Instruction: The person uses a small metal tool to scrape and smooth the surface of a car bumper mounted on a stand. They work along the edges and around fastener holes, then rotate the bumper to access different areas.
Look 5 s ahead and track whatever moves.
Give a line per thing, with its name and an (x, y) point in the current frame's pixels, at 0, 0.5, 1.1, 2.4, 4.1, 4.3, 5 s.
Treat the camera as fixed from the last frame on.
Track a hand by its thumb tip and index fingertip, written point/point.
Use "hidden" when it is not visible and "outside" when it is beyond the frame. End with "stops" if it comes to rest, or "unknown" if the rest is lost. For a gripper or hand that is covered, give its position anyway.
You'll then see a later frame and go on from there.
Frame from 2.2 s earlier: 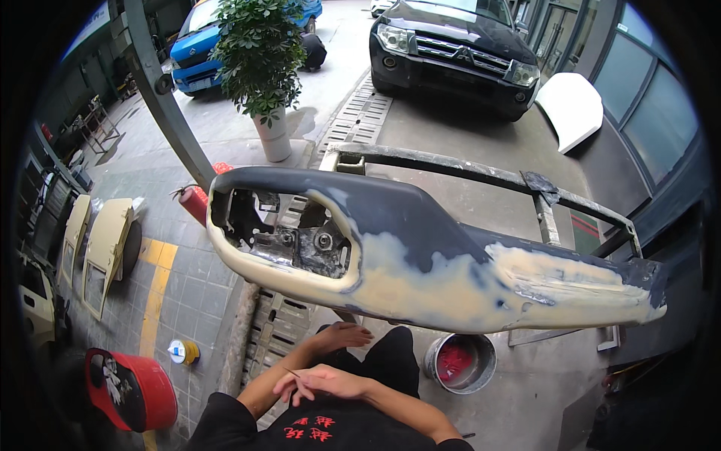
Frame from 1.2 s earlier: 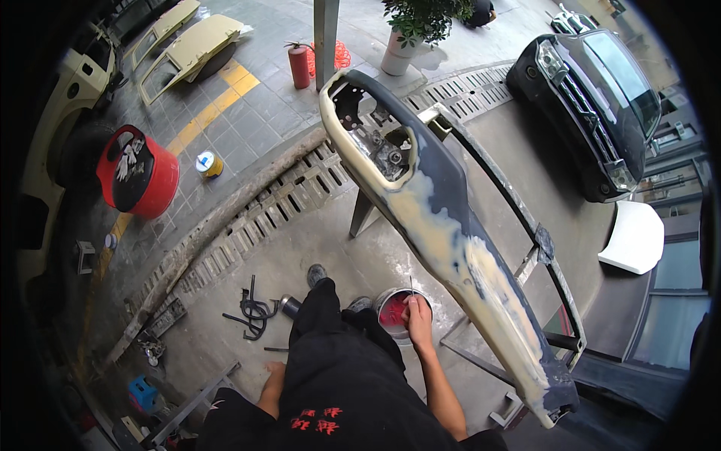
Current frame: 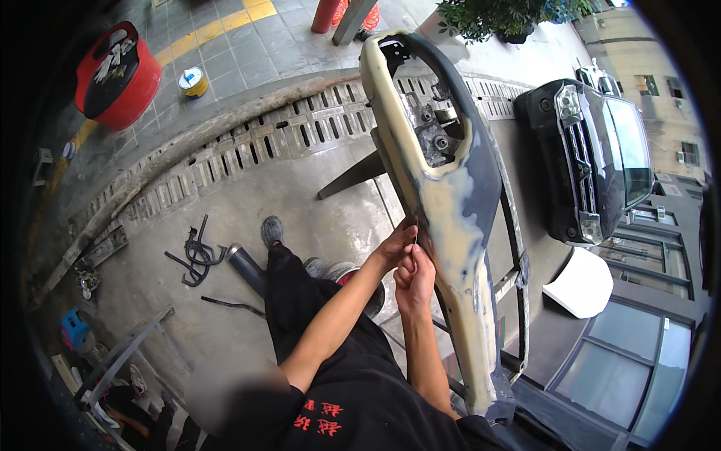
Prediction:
car bumper with beige filler patches: (453, 231) (456, 228) (458, 226) (443, 222) (437, 297) (413, 284) (449, 326)
small thin metal scraping tool: (415, 240) (416, 236) (419, 230) (495, 195) hidden (443, 419) hidden
left hand: (416, 226)/(426, 219) (415, 221)/(426, 208) (419, 220)/(423, 219) (389, 175)/(406, 169) (380, 170)/(381, 157) (344, 151)/(349, 149) (491, 355)/(477, 336)
right hand: (417, 245)/(408, 249) (416, 244)/(405, 244) (423, 233)/(413, 238) (495, 201)/(482, 202) (432, 418)/(436, 405) (451, 416)/(457, 405) (460, 425)/(462, 410)

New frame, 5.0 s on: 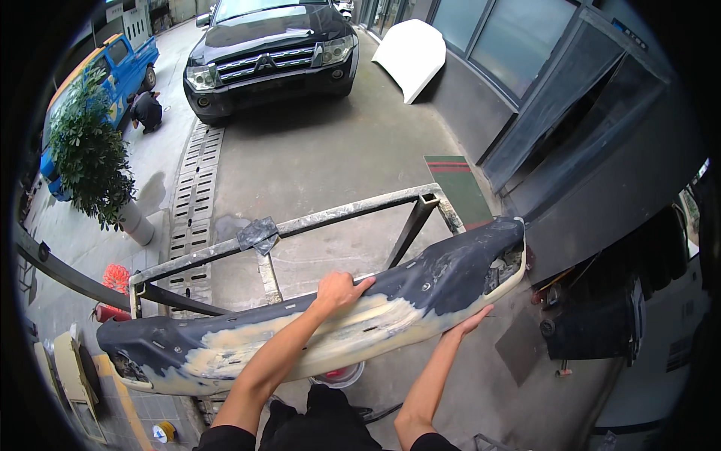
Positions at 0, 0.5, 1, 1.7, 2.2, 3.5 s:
car bumper with beige filler patches: (327, 327) (331, 313) (272, 342) (261, 348) (248, 354) (242, 348)
left hand: (374, 279)/(347, 292) (365, 260)/(341, 277) (370, 257)/(352, 270) (279, 385)/(285, 404) (204, 393)/(205, 379) (165, 401)/(175, 385)
right hand: (493, 306)/(477, 292) (492, 268)/(473, 273) (488, 314)/(479, 318) (379, 270)/(378, 260) (383, 267)/(381, 254) (342, 257)/(363, 260)

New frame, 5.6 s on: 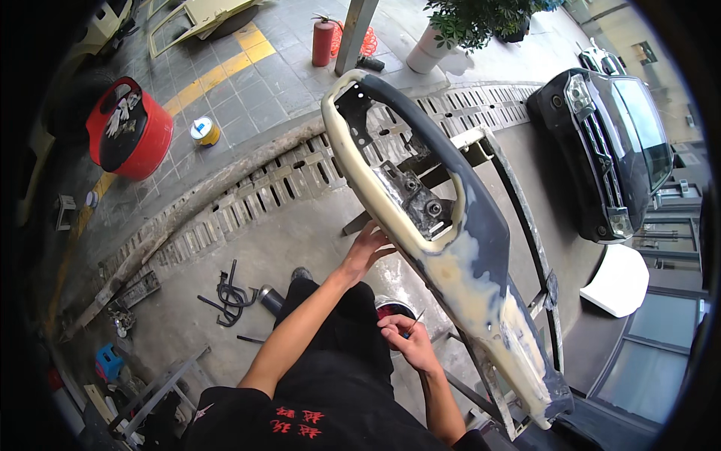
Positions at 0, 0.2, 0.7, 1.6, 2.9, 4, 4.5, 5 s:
car bumper with beige filler patches: (464, 257) (461, 265) (470, 268) (466, 280) (468, 267) (461, 269) stops
small thin metal scraping tool: (417, 321) (418, 312) (442, 311) (445, 295) stops
left hand: (382, 237)/(389, 221) (382, 235)/(414, 230) (410, 258)/(425, 243) (407, 245)/(416, 234) (412, 198)/(385, 192) stops
right hand: (384, 333)/(381, 327) (398, 324)/(396, 313) (444, 318)/(433, 314) (445, 308)/(438, 302) stops

